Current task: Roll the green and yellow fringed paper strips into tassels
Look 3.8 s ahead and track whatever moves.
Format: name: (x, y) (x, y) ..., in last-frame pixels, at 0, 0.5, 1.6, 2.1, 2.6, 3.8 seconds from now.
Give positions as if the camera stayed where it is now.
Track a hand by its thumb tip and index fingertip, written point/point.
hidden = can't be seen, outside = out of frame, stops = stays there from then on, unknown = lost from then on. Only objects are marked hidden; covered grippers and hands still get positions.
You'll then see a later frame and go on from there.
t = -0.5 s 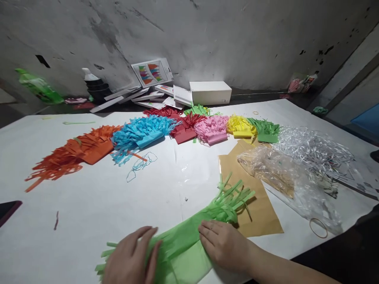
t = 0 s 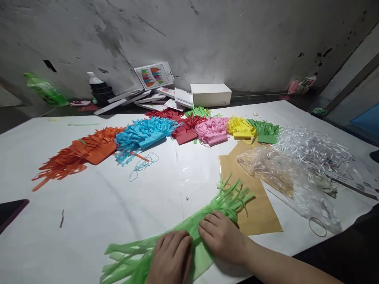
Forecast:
left hand: (185, 244)/(193, 239) (178, 244)/(181, 247) (176, 253)/(188, 245) (177, 238)/(179, 246) (186, 237)/(190, 242) (190, 230)/(195, 234)
right hand: (202, 234)/(198, 233) (208, 223)/(212, 227) (213, 226)/(215, 230) (213, 218)/(209, 224) (194, 240)/(197, 244) (199, 228)/(199, 235)

